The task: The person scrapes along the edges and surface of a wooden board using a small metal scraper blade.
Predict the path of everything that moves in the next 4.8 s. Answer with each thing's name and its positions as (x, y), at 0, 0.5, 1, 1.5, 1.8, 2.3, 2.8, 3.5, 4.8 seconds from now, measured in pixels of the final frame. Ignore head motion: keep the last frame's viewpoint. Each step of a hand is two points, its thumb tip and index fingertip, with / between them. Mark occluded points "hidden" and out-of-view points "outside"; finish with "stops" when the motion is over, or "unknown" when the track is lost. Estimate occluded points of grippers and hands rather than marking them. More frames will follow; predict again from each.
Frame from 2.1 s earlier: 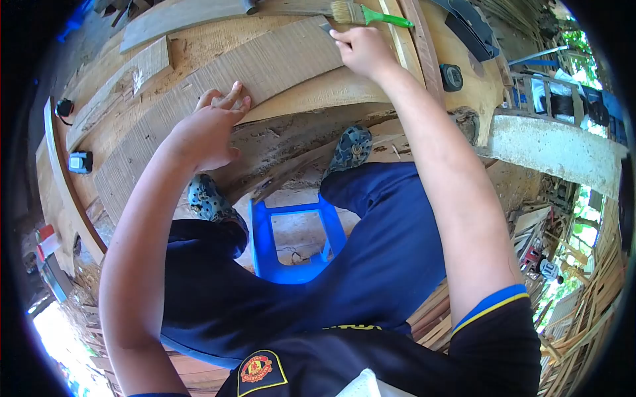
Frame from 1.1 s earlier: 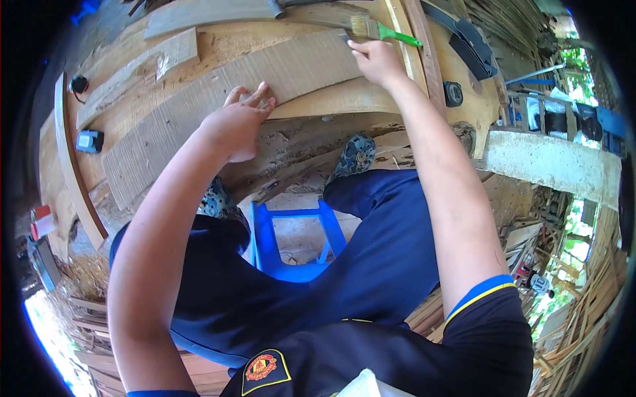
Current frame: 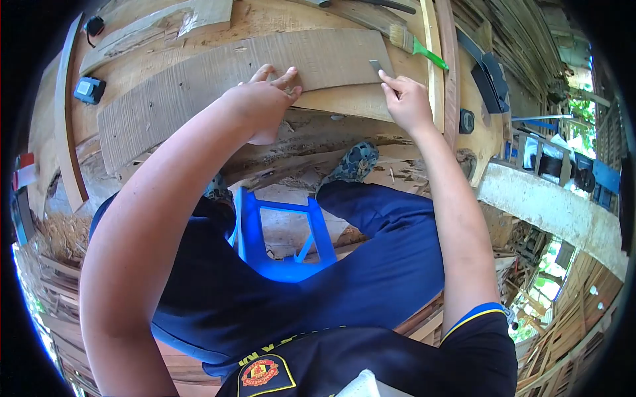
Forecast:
small metal scraper blade: (378, 67) (367, 42) (352, 41) (408, 97) (391, 120) (362, 100) (384, 76) (342, 80) (339, 87)
left hand: (262, 131)/(294, 89) (265, 130)/(295, 89) (376, 241)/(427, 175) unknown
right hand: (383, 83)/(378, 72) (372, 55)/(369, 46) (352, 49)/(342, 44) (415, 110)/(414, 110) (405, 129)/(400, 118) (376, 105)/(380, 102) (403, 79)/(402, 78) (355, 76)/(365, 78) (353, 93)/(358, 81)

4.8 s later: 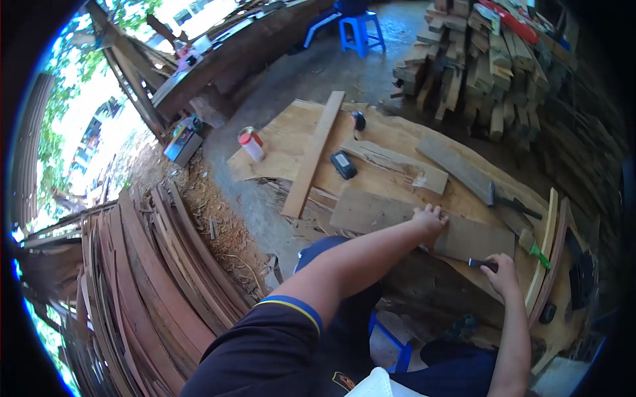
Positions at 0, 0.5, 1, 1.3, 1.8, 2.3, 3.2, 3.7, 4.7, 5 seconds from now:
small metal scraper blade: (479, 263) (486, 265) (484, 261) (488, 254) (494, 258) (497, 251) (477, 267) (482, 287) (473, 264) (472, 255)
left hand: (429, 257)/(447, 216) (430, 261)/(443, 222) (432, 259)/(442, 225) (432, 256)/(443, 224) (433, 253)/(446, 218) (433, 254)/(446, 219) (449, 227)/(456, 224) (469, 239)/(475, 236) (437, 251)/(447, 218) (433, 262)/(449, 215)
right hand: (484, 270)/(490, 263) (494, 271)/(498, 268) (494, 272)/(495, 267) (495, 270)/(495, 266) (503, 274)/(504, 272) (500, 271)/(501, 271) (485, 283)/(484, 277) (483, 299)/(490, 296) (475, 286)/(475, 271) (473, 276)/(474, 260)

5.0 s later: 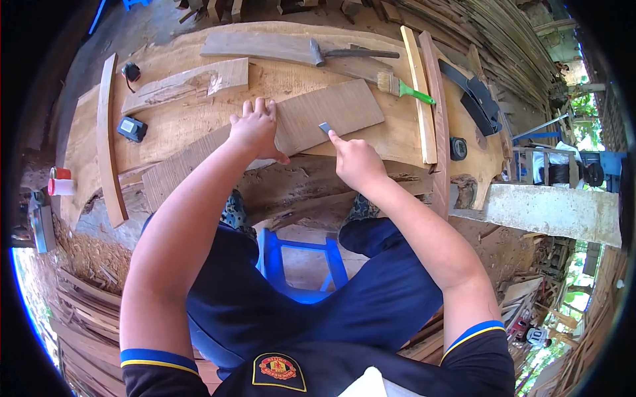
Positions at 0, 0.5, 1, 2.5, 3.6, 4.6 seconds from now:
small metal scraper blade: (327, 129) (332, 127) (335, 134) (326, 119) (316, 104) (330, 115)
right hand: (341, 151)/(332, 133) (348, 153)/(339, 133) (351, 159)/(340, 139) (342, 141)/(331, 124) (330, 123)/(321, 108) (345, 136)/(334, 120)

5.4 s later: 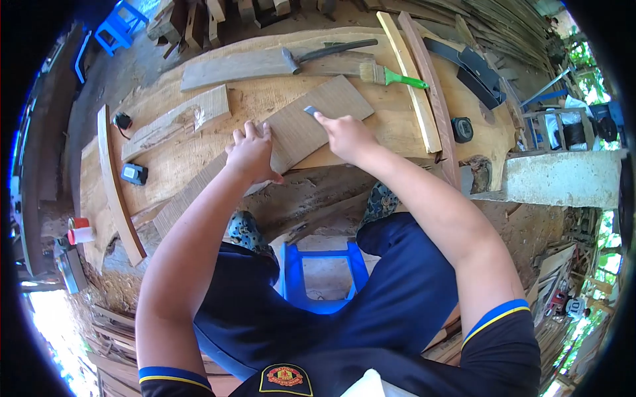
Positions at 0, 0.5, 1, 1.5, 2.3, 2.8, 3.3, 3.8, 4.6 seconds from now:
small metal scraper blade: (312, 111) (332, 129) (331, 124) (337, 131) (319, 135) (298, 119) (293, 105) (297, 106) (290, 110)
left hand: (277, 184)/(264, 123) (298, 186)/(303, 136) outside outside (277, 174)/(255, 118) (272, 178)/(259, 127) stops
right hand: (329, 127)/(317, 114) (347, 144)/(335, 131) (346, 139)/(333, 129) (358, 157)/(338, 137) (347, 161)/(333, 139) (319, 138)/(308, 123) (312, 126)/(304, 109) (316, 126)/(307, 107) (312, 132)/(301, 113)

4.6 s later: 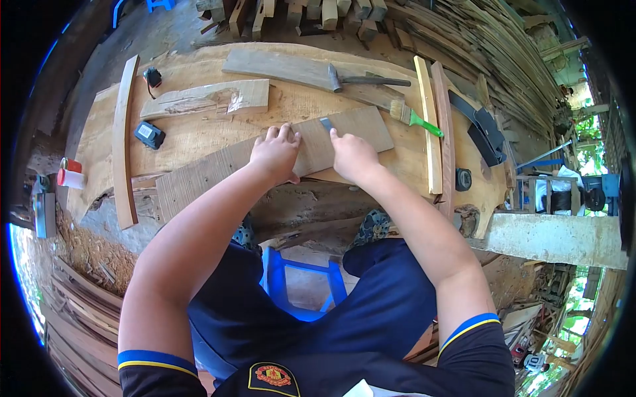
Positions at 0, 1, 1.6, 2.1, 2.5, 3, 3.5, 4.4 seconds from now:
small metal scraper blade: (327, 125) (348, 139) (355, 154) (350, 134) (352, 133) (369, 150) (358, 123) (375, 141)
right hand: (343, 151)/(336, 131) (361, 167)/(352, 144) (371, 180)/(359, 158) (365, 158)/(354, 140) (366, 155)/(356, 139) (386, 173)/(373, 154) (369, 143)/(360, 126) (390, 162)/(380, 145)

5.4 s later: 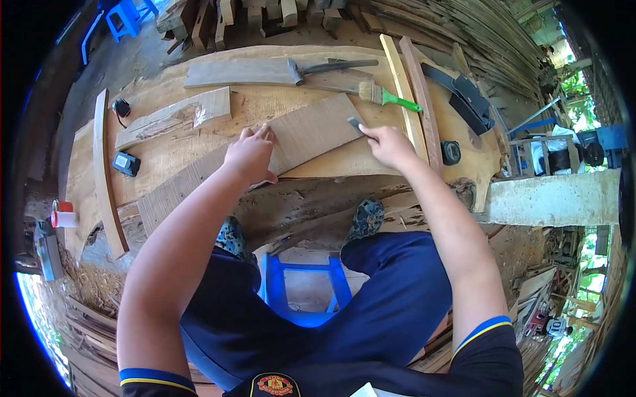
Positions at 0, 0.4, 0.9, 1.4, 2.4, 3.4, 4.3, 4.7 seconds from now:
small metal scraper blade: (356, 124) (320, 111) (303, 108) (317, 141) (310, 151) (280, 122) (303, 165) (289, 150)
left hand: (271, 184)/(270, 138) (274, 185)/(267, 146) (280, 168)/(277, 148) (264, 140)/(252, 133) (274, 181)/(275, 135) (267, 190)/(265, 124) (265, 193)/(259, 125) (261, 192)/(248, 127)
right hand: (371, 141)/(360, 128) (329, 129)/(323, 119) (309, 122)/(303, 113) (337, 163)/(322, 148) (331, 188)/(310, 143) (297, 154)/(287, 122) (313, 186)/(306, 167) (298, 167)/(294, 150)

